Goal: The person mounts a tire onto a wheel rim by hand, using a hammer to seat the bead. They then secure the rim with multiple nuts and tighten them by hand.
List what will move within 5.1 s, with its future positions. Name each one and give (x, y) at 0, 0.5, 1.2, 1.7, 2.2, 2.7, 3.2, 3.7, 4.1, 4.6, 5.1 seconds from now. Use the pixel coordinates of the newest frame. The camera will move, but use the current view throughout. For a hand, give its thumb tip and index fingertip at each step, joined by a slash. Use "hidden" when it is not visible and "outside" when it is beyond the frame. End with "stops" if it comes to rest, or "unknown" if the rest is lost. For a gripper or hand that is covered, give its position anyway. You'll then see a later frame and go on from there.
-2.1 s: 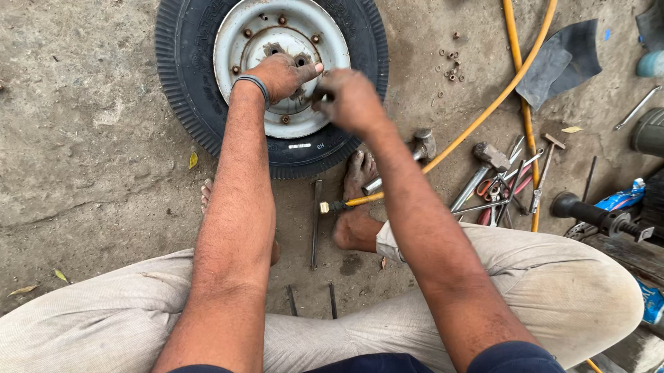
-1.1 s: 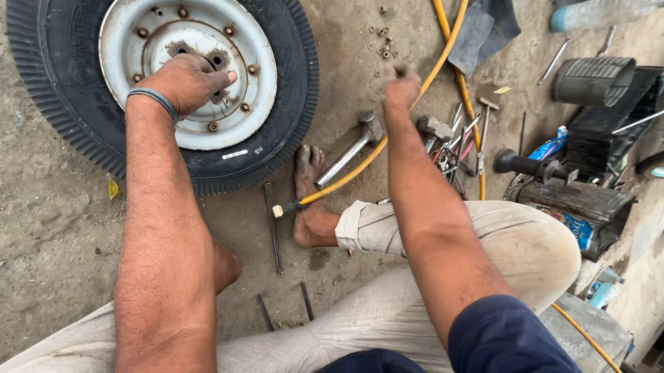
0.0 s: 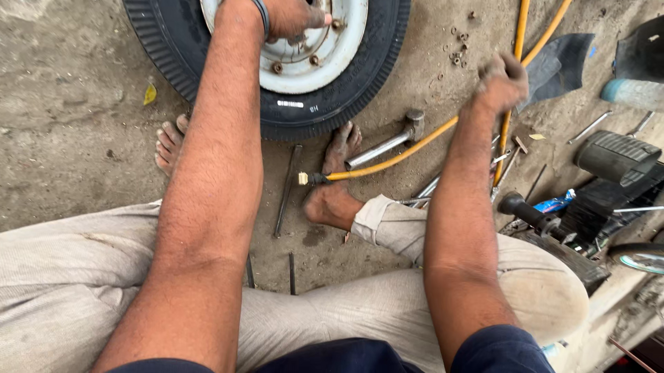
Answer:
small rusty hex nut: (490, 68) (316, 54) (322, 50) (322, 49) (326, 48) (324, 47) (323, 47) (321, 47) stops
left hand: (327, 19)/(300, 30) (311, 31)/(299, 35) (293, 29)/(298, 26) (300, 21)/(304, 27) (298, 22)/(301, 33) (305, 23)/(304, 33) (303, 23)/(301, 33) (303, 25)/(300, 34) (299, 26)/(297, 34) stops
right hand: (489, 62)/(503, 51) (309, 62)/(318, 52) (317, 59)/(328, 52) (315, 60)/(330, 51) (320, 63)/(329, 49) (315, 59)/(329, 49) (316, 57)/(327, 48) (315, 61)/(327, 51) stops

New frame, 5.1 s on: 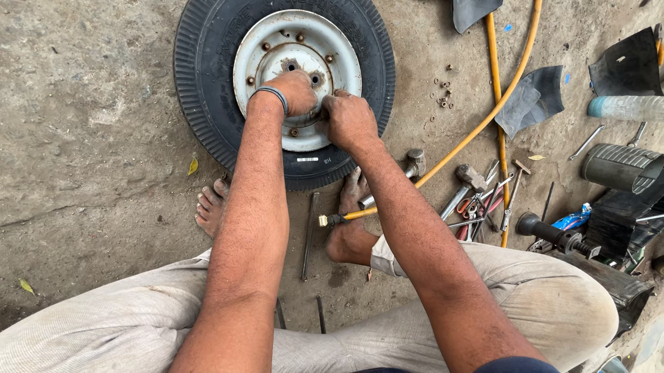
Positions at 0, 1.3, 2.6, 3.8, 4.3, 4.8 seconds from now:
small rusty hex nut: hidden (446, 90) (338, 92) stops
right hand: (320, 125)/(330, 113) (439, 91)/(446, 84) (339, 98)/(342, 86) (335, 98)/(342, 86) stops

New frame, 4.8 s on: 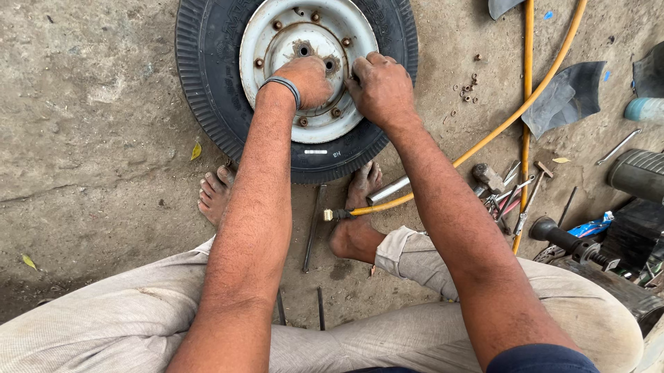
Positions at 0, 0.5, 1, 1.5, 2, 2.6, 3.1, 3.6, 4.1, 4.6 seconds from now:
small rusty hex nut: hidden hidden hidden hidden hidden hidden hidden (478, 66) (358, 30) (350, 42)
left hand: (319, 89)/(318, 85) (320, 89)/(317, 87) (318, 90)/(314, 90) (317, 88)/(312, 92) (316, 95)/(313, 95) (318, 92)/(319, 94) (319, 96)/(318, 99) (321, 95)/(317, 100) (319, 94)/(321, 96) (321, 94)/(324, 94)
right hand: (349, 85)/(359, 73) (349, 85)/(359, 74) (398, 52)/(402, 52) (452, 94)/(458, 89) (458, 85)/(463, 86) (348, 43)/(351, 38) (422, 30)/(429, 31) (471, 66)/(474, 56) (363, 35)/(359, 22) (353, 50)/(351, 33)

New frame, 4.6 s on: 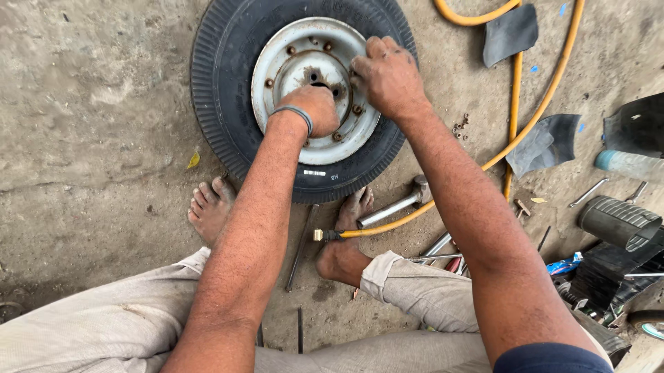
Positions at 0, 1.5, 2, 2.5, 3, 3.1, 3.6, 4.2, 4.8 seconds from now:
handful of nuts and washers: hidden hidden hidden (465, 128) (454, 135) (461, 138) (453, 149) (454, 167) (457, 137)
left hand: (322, 118)/(324, 119) (322, 119)/(318, 115) (319, 118)/(312, 111) (324, 120)/(311, 113) (334, 104)/(321, 101) (339, 103)/(326, 98) (351, 109)/(343, 105) stops
right hand: (357, 81)/(356, 65) (349, 82)/(353, 73) (345, 83)/(350, 70) (450, 124)/(465, 116) (451, 130)/(453, 126) (457, 131)/(460, 128) (450, 144)/(452, 140) (444, 160)/(448, 158) (451, 131)/(454, 127)

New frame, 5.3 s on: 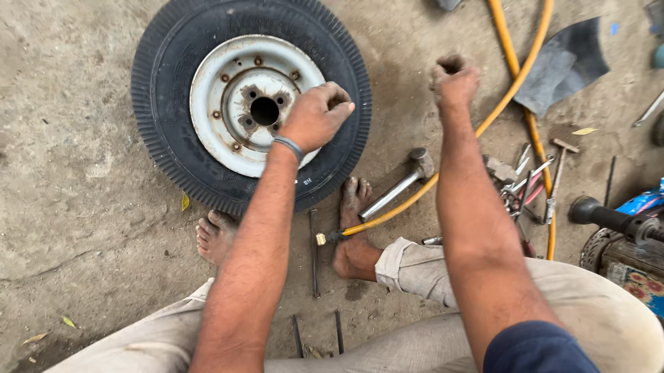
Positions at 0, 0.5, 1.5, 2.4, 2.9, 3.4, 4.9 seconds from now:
handful of nuts and washers: (449, 67) (354, 137) (273, 114) (269, 141) (313, 172) stops
left hand: (352, 107)/(346, 107) (328, 83)/(355, 105) (257, 83)/(276, 97) (250, 99)/(277, 118) (324, 139)/(324, 171) (322, 145)/(320, 170) (319, 147)/(315, 172)
right hand: (433, 61)/(436, 54) (376, 119)/(379, 87) (411, 91)/(418, 92) (341, 87)/(345, 81) (457, 99)/(462, 104) (430, 100)/(443, 98) (436, 81)/(443, 82)

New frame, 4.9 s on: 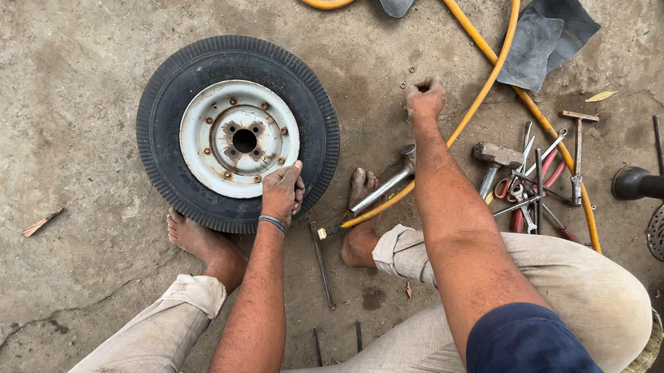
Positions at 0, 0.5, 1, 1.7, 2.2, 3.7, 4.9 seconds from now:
handful of nuts and washers: (293, 189) (294, 189) (297, 183) (255, 187) (225, 194) (222, 196) hidden
left hand: (298, 162)/(298, 185) (299, 163)/(301, 186) (304, 160)/(306, 183) (255, 158)/(262, 178) (214, 166)/(228, 183) (188, 161)/(228, 174) (156, 144)/(153, 132)
right hand: (407, 81)/(414, 80) (405, 79)/(409, 75) (407, 64)/(415, 62) (305, 95)/(307, 88) (229, 163)/(231, 158) (223, 175)/(228, 171) (259, 125)/(260, 124)

